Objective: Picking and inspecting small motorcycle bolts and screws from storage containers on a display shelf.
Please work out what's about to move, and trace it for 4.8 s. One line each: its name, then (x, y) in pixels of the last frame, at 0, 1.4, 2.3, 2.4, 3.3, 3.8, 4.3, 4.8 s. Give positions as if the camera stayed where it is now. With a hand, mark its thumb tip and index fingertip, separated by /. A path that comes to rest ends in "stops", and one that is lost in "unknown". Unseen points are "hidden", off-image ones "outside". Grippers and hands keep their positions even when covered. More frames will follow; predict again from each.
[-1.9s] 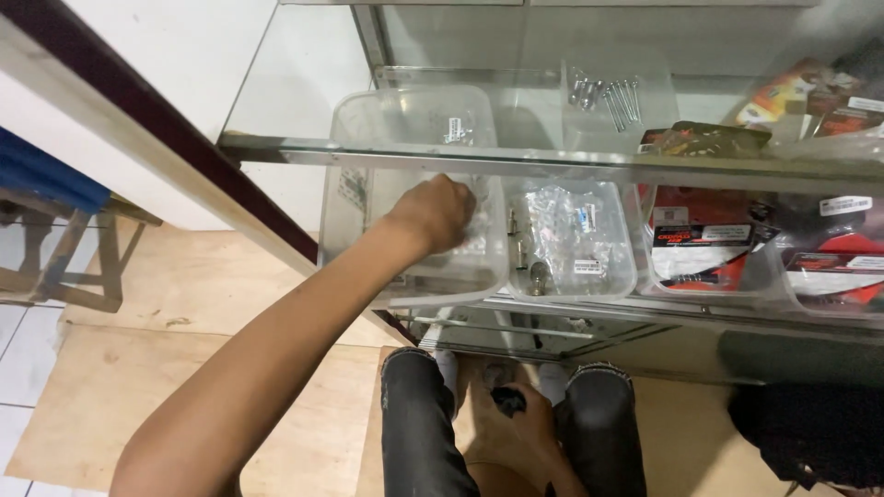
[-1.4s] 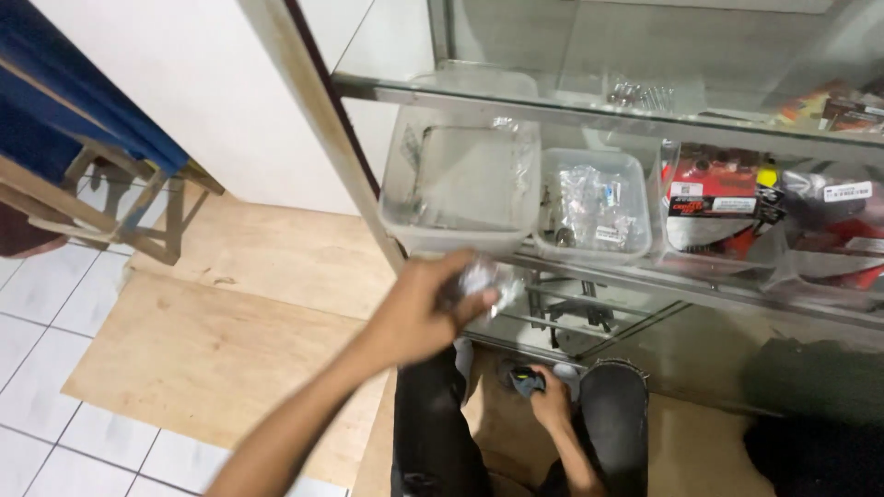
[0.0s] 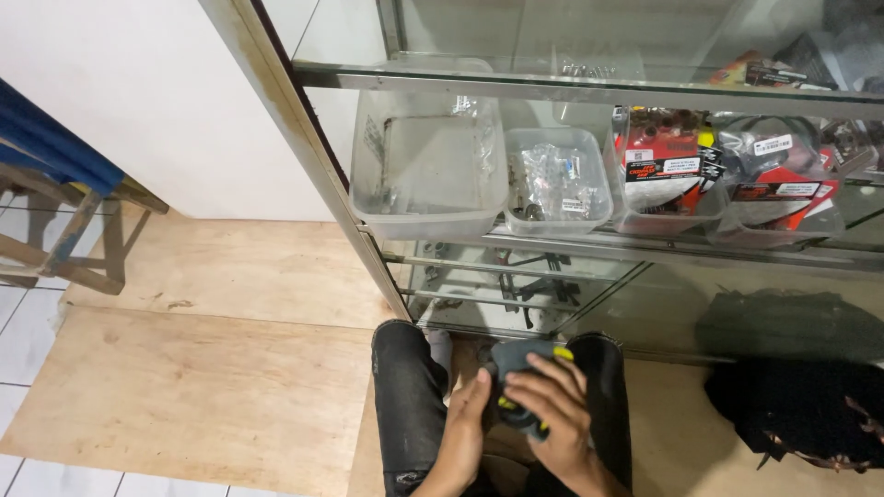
gray and yellow cloth: (522, 376) (521, 394) (544, 377) (545, 373) (528, 395) (538, 387) (546, 369) (539, 363)
small clear parts packet: hidden (502, 360) (513, 405) (514, 399) (525, 361) (516, 373) (507, 386) (503, 387)
left hand: (482, 376)/(514, 380) (481, 372)/(512, 363) (502, 384)/(528, 396) (502, 383)/(532, 387) (492, 373)/(531, 374) (497, 382)/(530, 394) (488, 368)/(524, 370) (481, 367)/(515, 378)
right hand: (505, 395)/(509, 389) (492, 428)/(492, 426) (521, 402)/(524, 396) (520, 402)/(521, 398) (502, 430)/(498, 428) (512, 409)/(515, 410) (511, 392)/(524, 386) (512, 390)/(518, 384)

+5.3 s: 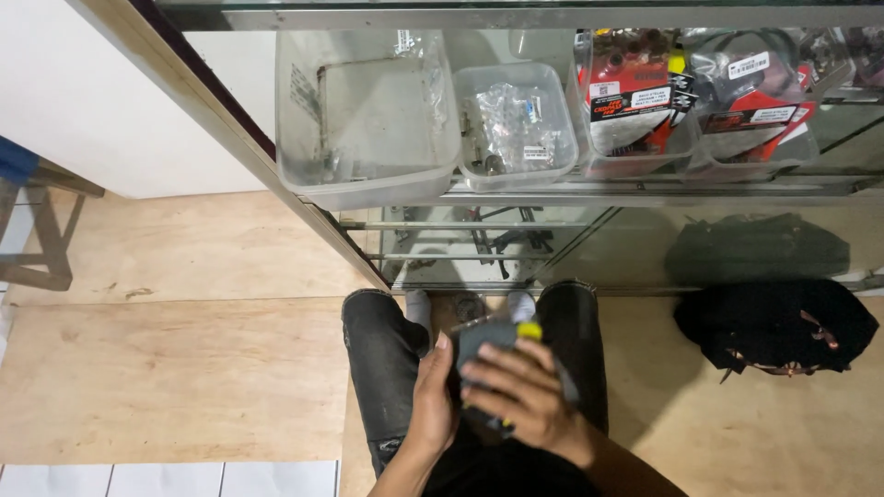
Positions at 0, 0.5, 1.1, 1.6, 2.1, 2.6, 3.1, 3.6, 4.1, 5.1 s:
gray and yellow cloth: (490, 352) (486, 365) (505, 334) (489, 360) (499, 341) (508, 329) (497, 357) (493, 371) (503, 342) (552, 338)
small clear parts packet: (472, 346) (470, 330) (470, 359) (469, 365) (468, 371) (472, 367) (460, 358) (472, 339) (465, 362) (475, 356)
left hand: (441, 344)/(476, 347) (441, 340)/(478, 325) (446, 340)/(482, 341) (438, 332)/(473, 353) (444, 342)/(473, 365) (441, 344)/(487, 343) (440, 342)/(482, 344) (438, 347)/(480, 358) (442, 347)/(483, 351) (473, 356)/(486, 344)
right hand: (471, 393)/(464, 393) (471, 408)/(458, 400) (488, 361)/(487, 359) (471, 402)/(461, 402) (484, 371)/(482, 369) (483, 352)/(488, 348) (472, 392)/(473, 388) (471, 405)/(469, 405) (474, 370)/(483, 366) (541, 356)/(545, 334)

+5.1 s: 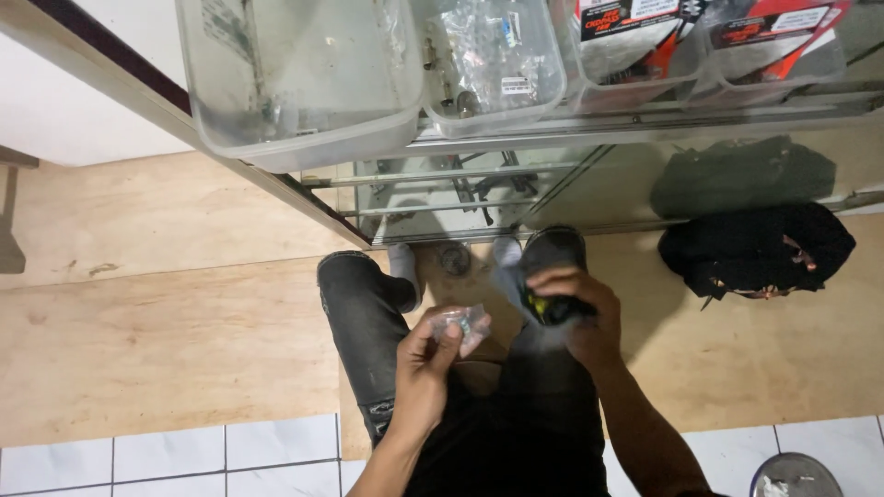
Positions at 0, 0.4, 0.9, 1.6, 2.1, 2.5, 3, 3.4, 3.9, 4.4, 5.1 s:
gray and yellow cloth: (541, 300) (512, 361) (512, 306) (490, 311) (476, 345) (487, 318) (486, 317) (473, 339) (492, 308) (494, 344) (520, 287)
small clear parts packet: (460, 326) (482, 332) (473, 341) (457, 336) (459, 314) (452, 344) (447, 341) (451, 340) (455, 339) (455, 333) (465, 343)
left hand: (458, 327)/(471, 312) (483, 339)/(490, 319) (461, 325)/(479, 330) (422, 318)/(471, 313) (421, 318)/(472, 308) (428, 324)/(477, 318) (428, 321)/(475, 316) (422, 321)/(465, 337) (430, 327)/(464, 317) (443, 324)/(472, 315) (441, 336)/(463, 330)
right hand: (531, 320)/(534, 297) (533, 372)/(492, 340) (492, 355)/(484, 352) (481, 333)/(483, 329) (466, 389)/(455, 388) (460, 341)/(464, 341) (456, 357)/(452, 359) (453, 382)/(444, 386) (469, 340)/(470, 338) (462, 384)/(469, 387) (512, 333)/(510, 323)

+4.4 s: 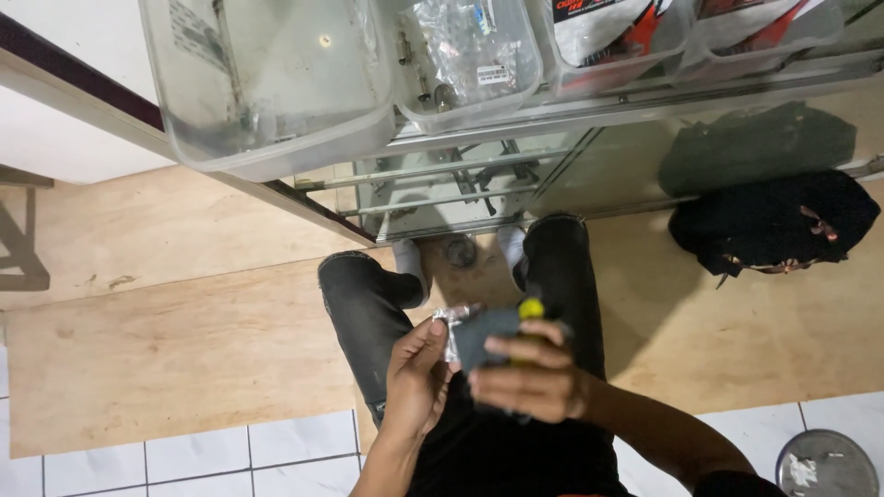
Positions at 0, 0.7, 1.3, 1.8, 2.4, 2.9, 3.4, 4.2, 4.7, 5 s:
gray and yellow cloth: (495, 340) (516, 282) (467, 338) (471, 322) (497, 297) (506, 381) (506, 386) (459, 331) (480, 309) (491, 274)
small clear parts packet: (453, 331) (465, 340) (451, 311) (455, 320) (460, 330) (468, 331) (467, 349) (456, 345) (449, 343) (431, 316)
left hand: (440, 323)/(469, 313) (440, 334)/(462, 327) (416, 320)/(470, 304) (418, 316)/(465, 316) (456, 329)/(469, 312) (478, 361)/(487, 357) (455, 336)/(482, 314) (414, 324)/(451, 317) (434, 327)/(453, 300) (432, 320)/(444, 306)
right hand: (464, 381)/(469, 384) (510, 328)/(507, 319) (453, 371)/(452, 381) (456, 356)/(459, 356) (484, 317)/(490, 317) (562, 379)/(485, 347) (496, 377)/(482, 369) (462, 365)/(447, 366) (463, 334)/(473, 328) (489, 282)/(490, 269)

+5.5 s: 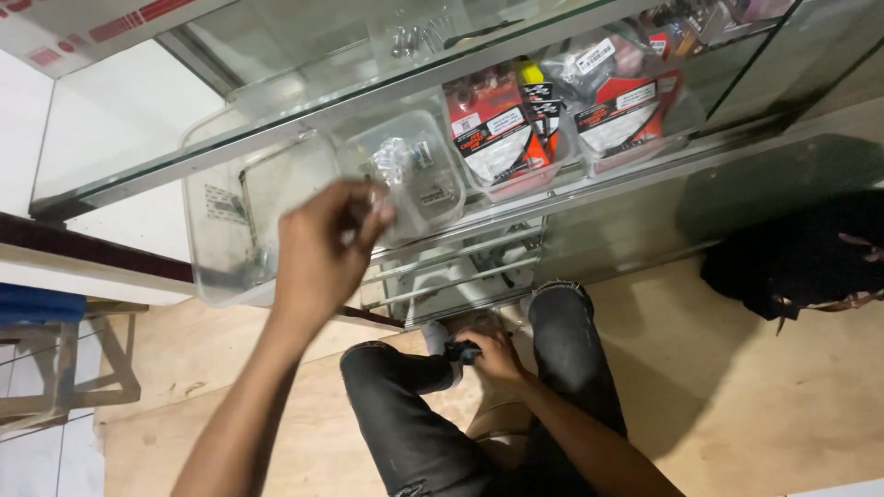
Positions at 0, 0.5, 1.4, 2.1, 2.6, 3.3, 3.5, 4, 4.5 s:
gray and yellow cloth: (463, 352) (457, 360) (457, 367) (456, 369) (453, 364) (448, 360) (448, 360) (455, 359) (443, 355)
small clear parts packet: (370, 207) (427, 195) hidden hidden hidden hidden hidden hidden hidden
large clear plastic tub: (269, 196) (269, 196) (269, 196) (268, 174) (258, 207) (211, 192) (213, 194) (239, 212) (240, 210)
left hand: (394, 213)/(385, 194) (424, 189)/(432, 177) (324, 287)/(295, 251) (342, 256)/(315, 193) (346, 268)/(365, 247) (324, 277)/(357, 283) (328, 277)/(336, 288) (316, 308)/(352, 291) (351, 239)/(341, 186)
right hand: (470, 353)/(453, 338) (457, 367)/(445, 348) (449, 379)/(446, 358) (450, 386)/(446, 363) (447, 385)/(443, 359) (437, 381)/(436, 356) (440, 381)/(438, 353) (435, 374)/(437, 346) (420, 378)/(432, 341)

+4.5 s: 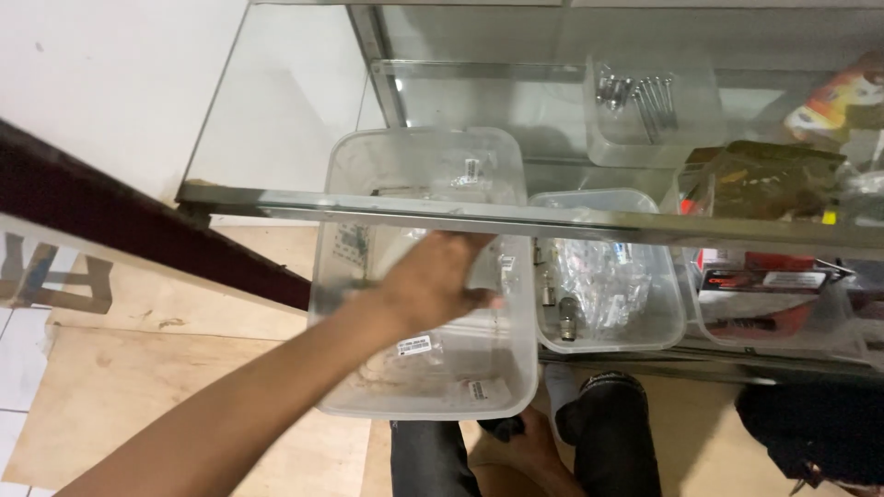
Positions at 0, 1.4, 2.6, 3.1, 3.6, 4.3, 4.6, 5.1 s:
gray and yellow cloth: (503, 427) (497, 427) (492, 419) (545, 393) (500, 483) outside (573, 479) outside
small clear parts packet: hidden hidden (469, 312) (445, 490) (465, 451) (483, 477) outside (484, 491)
left hand: (490, 304)/(489, 230) (490, 268)/(460, 250) (439, 256)/(439, 256) (439, 493)/(452, 459) (441, 475)/(486, 458) (473, 476)/(499, 433) outside/(483, 452) (466, 485)/(496, 441)
right hand: (474, 447)/(491, 402) outside/(494, 456) (489, 432)/(488, 407) (555, 406)/(550, 388) outside outside (549, 480)/(568, 484) outside

